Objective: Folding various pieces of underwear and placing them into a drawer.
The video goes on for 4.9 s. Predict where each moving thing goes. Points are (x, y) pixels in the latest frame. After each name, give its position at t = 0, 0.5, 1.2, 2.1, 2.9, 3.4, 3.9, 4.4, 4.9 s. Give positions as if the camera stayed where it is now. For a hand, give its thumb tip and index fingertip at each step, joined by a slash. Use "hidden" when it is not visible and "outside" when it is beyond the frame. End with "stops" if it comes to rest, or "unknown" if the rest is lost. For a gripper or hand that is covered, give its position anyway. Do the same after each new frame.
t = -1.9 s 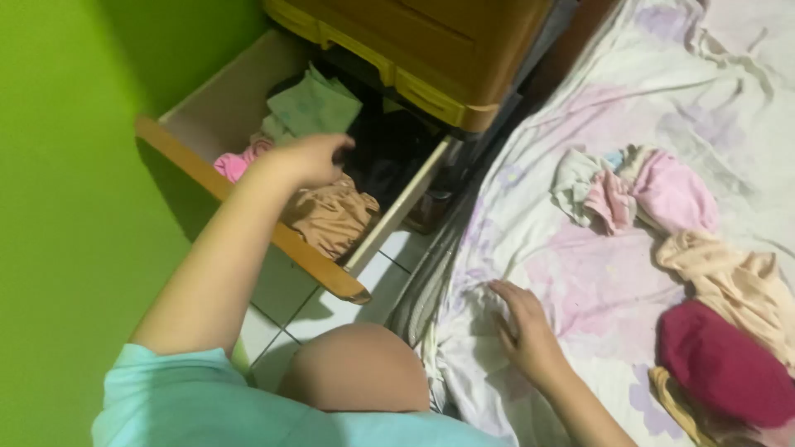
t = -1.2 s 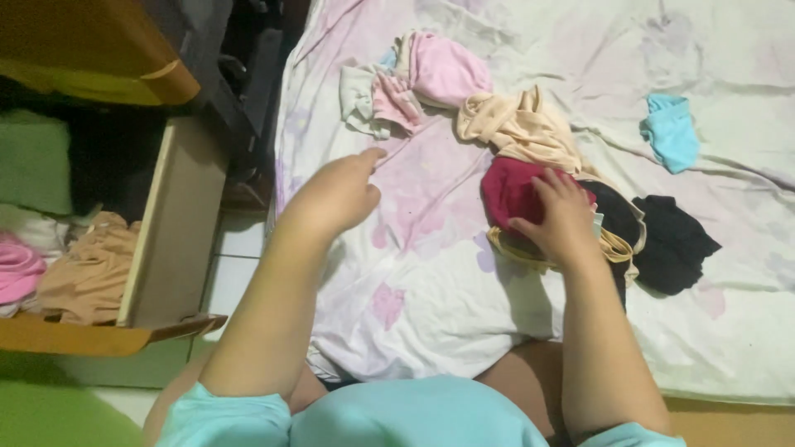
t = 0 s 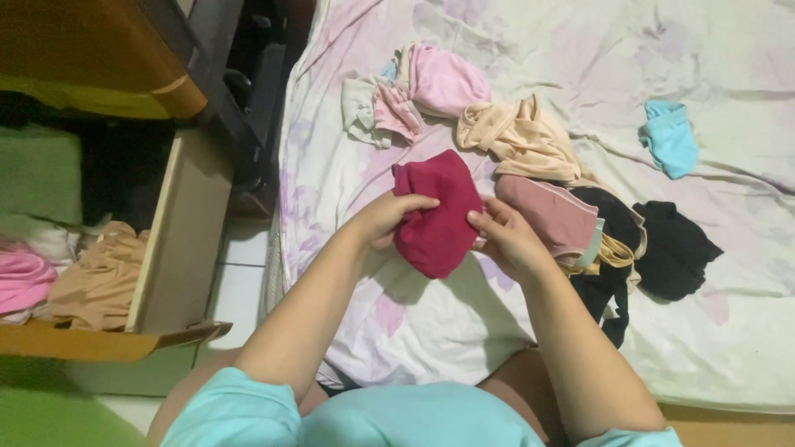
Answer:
maroon underwear: (437, 211) (161, 186) (135, 248) hidden (102, 275) stops
light blue underwear: (670, 137) hidden hidden (657, 127) (461, 144) (381, 256) (373, 237) (380, 226) (366, 215)
peach underwear: (515, 134) (515, 134) (515, 134) (515, 134) (515, 134) (515, 134) (515, 134) (515, 134) (514, 160)
left hand: (432, 197)/(444, 190) (160, 179)/(172, 115) (177, 276)/(148, 220) (408, 238)/(409, 202) (351, 186)/(406, 184) (348, 215)/(383, 220) (352, 215)/(384, 220) (357, 209)/(373, 209) (350, 200)/(307, 163)
right hand: (473, 214)/(473, 187) (271, 187)/(256, 164) (179, 275)/(158, 246) (633, 168)/(638, 159) (537, 124)/(528, 91) (422, 229)/(421, 229) (399, 287)/(387, 236) (459, 186)/(467, 152) (532, 168)/(535, 162)

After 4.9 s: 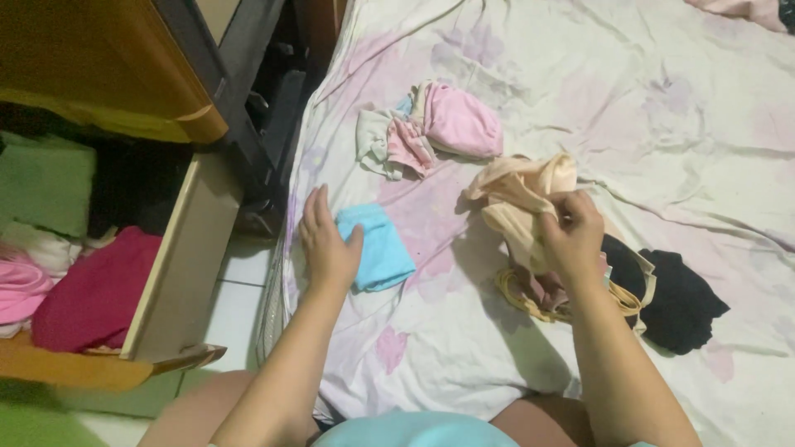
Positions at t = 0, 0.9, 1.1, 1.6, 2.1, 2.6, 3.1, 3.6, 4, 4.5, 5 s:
light blue underwear: (378, 248) (407, 255) stops
peach underwear: (524, 201) (463, 347) (454, 339) (468, 360) (475, 299) (512, 280) (512, 251) (465, 286) (535, 308) (489, 290) (579, 284)
left hand: (360, 228)/(321, 190) (450, 314)/(454, 300) (459, 294)/(465, 273) (464, 330)/(439, 337) (441, 274)/(443, 305) (432, 209)/(408, 213) (406, 237)/(409, 212) (455, 259)/(450, 235) (491, 292)/(502, 280) (438, 252)/(403, 248) (439, 125)/(421, 144)
right hand: (542, 211)/(545, 205) (498, 342)/(492, 322) (491, 331)/(476, 290) (506, 313)/(507, 322) (576, 284)/(572, 297) (633, 245)/(622, 272) (606, 260)/(614, 275) (494, 290)/(511, 261) (533, 282)/(529, 269) (556, 385)/(553, 345) outside

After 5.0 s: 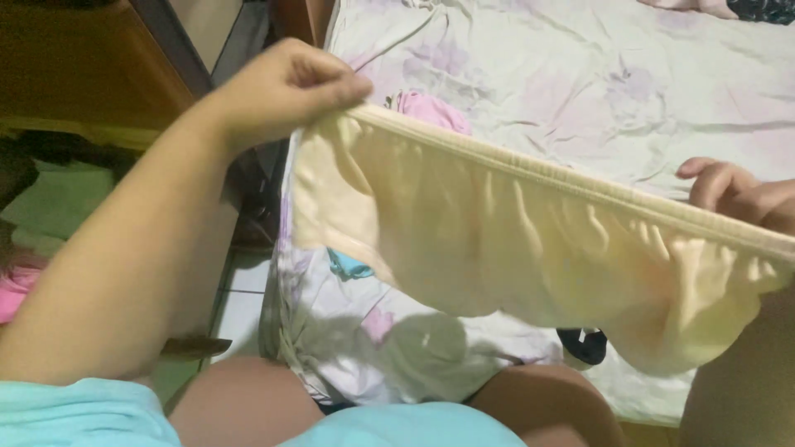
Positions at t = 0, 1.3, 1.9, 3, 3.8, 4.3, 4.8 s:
peach underwear: (522, 236) (445, 311) (435, 269) (408, 228) (359, 216) stops
beige underwear: (516, 168) (516, 168) (516, 168) (516, 168) (518, 145) (588, 99) (476, 257)
left hand: (366, 98)/(358, 119) (327, 356)/(356, 348) (430, 304)/(430, 232) (400, 211)/(403, 200) (363, 212)/(331, 176) (492, 251)/(468, 176) (407, 266)/(410, 274)
right hand: (720, 267)/(722, 258) (582, 430)/(552, 400) (473, 298)/(473, 249) (482, 242)/(448, 229) (527, 155)/(535, 142) (639, 100)/(654, 66) (569, 236)/(581, 227)

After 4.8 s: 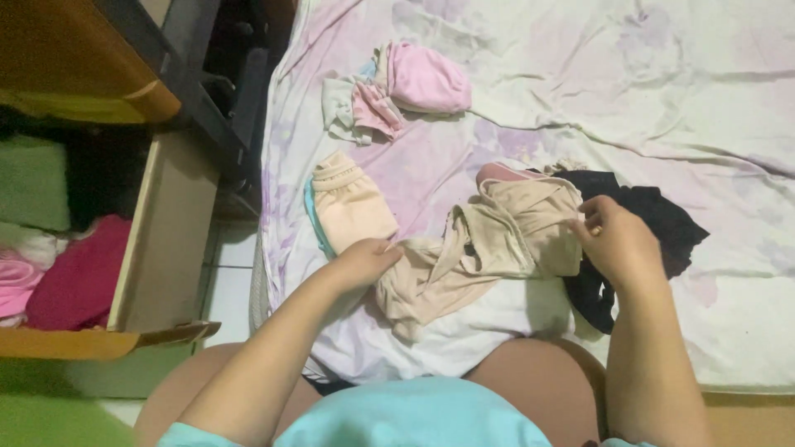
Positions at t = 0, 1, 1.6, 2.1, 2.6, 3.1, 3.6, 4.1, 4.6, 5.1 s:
beige underwear: (478, 248) (553, 268) (484, 254) (477, 280) (469, 231) (497, 122) (454, 255) (423, 307) (399, 303) (438, 281)
left hand: (405, 256)/(408, 264) (436, 230)/(452, 234) (444, 222)/(456, 246) (405, 301)/(393, 248) (334, 187)/(313, 169) (244, 64)/(227, 47) (270, 138)/(260, 115) (300, 379)/(314, 344) (408, 335)/(414, 321) (397, 253)/(399, 235)
right hand: (574, 224)/(587, 214) (691, 250)/(673, 231) (526, 255)/(507, 247) (586, 309)/(567, 308) (675, 202)/(687, 196) (770, 170)/(763, 163) (685, 185)/(675, 165) (553, 368)/(531, 342) (410, 279)/(413, 249) (541, 239)/(535, 238)

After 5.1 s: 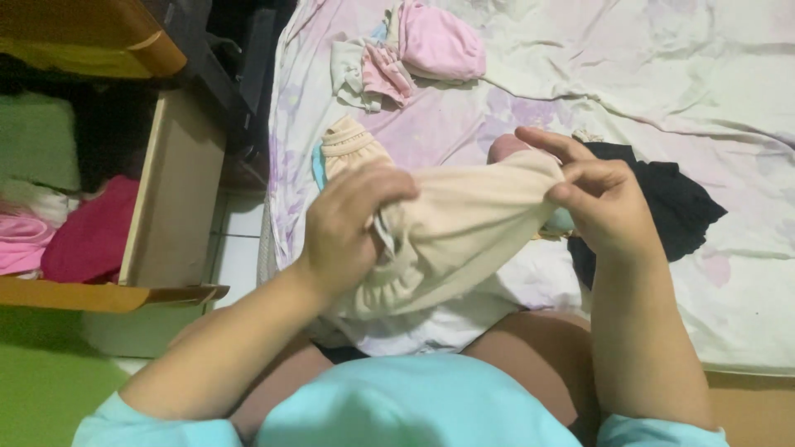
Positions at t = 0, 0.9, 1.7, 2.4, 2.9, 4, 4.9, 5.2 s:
light blue underwear: (318, 164) (318, 164) (318, 164) (346, 193) (313, 192) hidden outside outside
peach underwear: (352, 149) (352, 149) (352, 149) (370, 178) (339, 177) outside outside outside
beige underwear: (447, 236) (427, 244) (382, 231) outside (21, 260) hidden (28, 251) (28, 251)
left hand: (405, 208)/(409, 188) (372, 249)/(377, 226) (370, 222)/(367, 203) outside (13, 200)/(14, 194) (3, 205)/outside (11, 233)/outside (147, 162)/(95, 91)
right hand: (556, 193)/(549, 193) (476, 246)/(482, 237) (411, 244)/(401, 237) (368, 171)/(378, 171) (349, 163)/(346, 160) (196, 211)/(185, 176) (327, 214)/(316, 203) (335, 218)/(324, 206)

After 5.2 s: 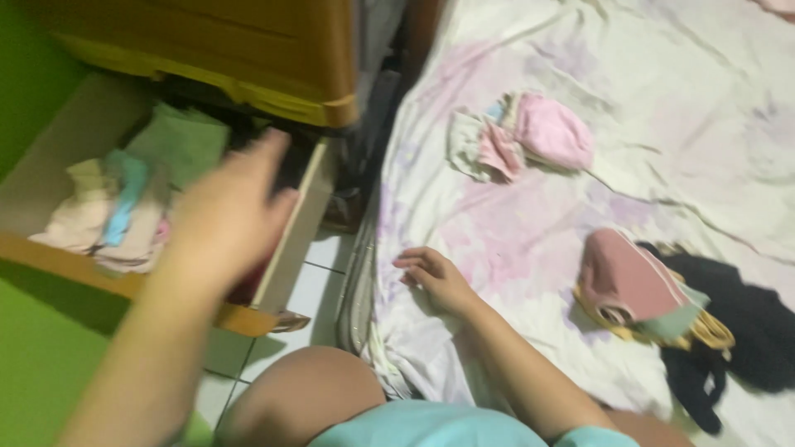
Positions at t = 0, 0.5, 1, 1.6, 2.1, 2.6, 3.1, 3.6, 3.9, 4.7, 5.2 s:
dusty pink underwear with striped waistband: (627, 276) (636, 267) (660, 269) (578, 281) (573, 294) (571, 304) (547, 323) stops
black underwear: (752, 335) (752, 335) (752, 335) (752, 335) (752, 335) (776, 328) outside (543, 264) (524, 286) (545, 290) (610, 269)
left hand: (294, 199)/(272, 133) (492, 327)/(495, 287) (484, 334)/(498, 288) (518, 256)/(549, 285) (539, 271)/(536, 265) (506, 281)/(499, 232) (535, 296)/(534, 257) (531, 270)/(527, 271) (506, 249)/(498, 241) (516, 265)/(489, 240) (527, 262)/(510, 257)
right hand: (412, 268)/(402, 254) (598, 289)/(627, 249) (611, 317)/(611, 275) (567, 329)/(563, 281) (566, 306)/(562, 307) (740, 350)/(790, 354) outside (638, 292)/(585, 258) (585, 300)/(579, 260) (582, 281)/(577, 262) (655, 266)/(647, 249)

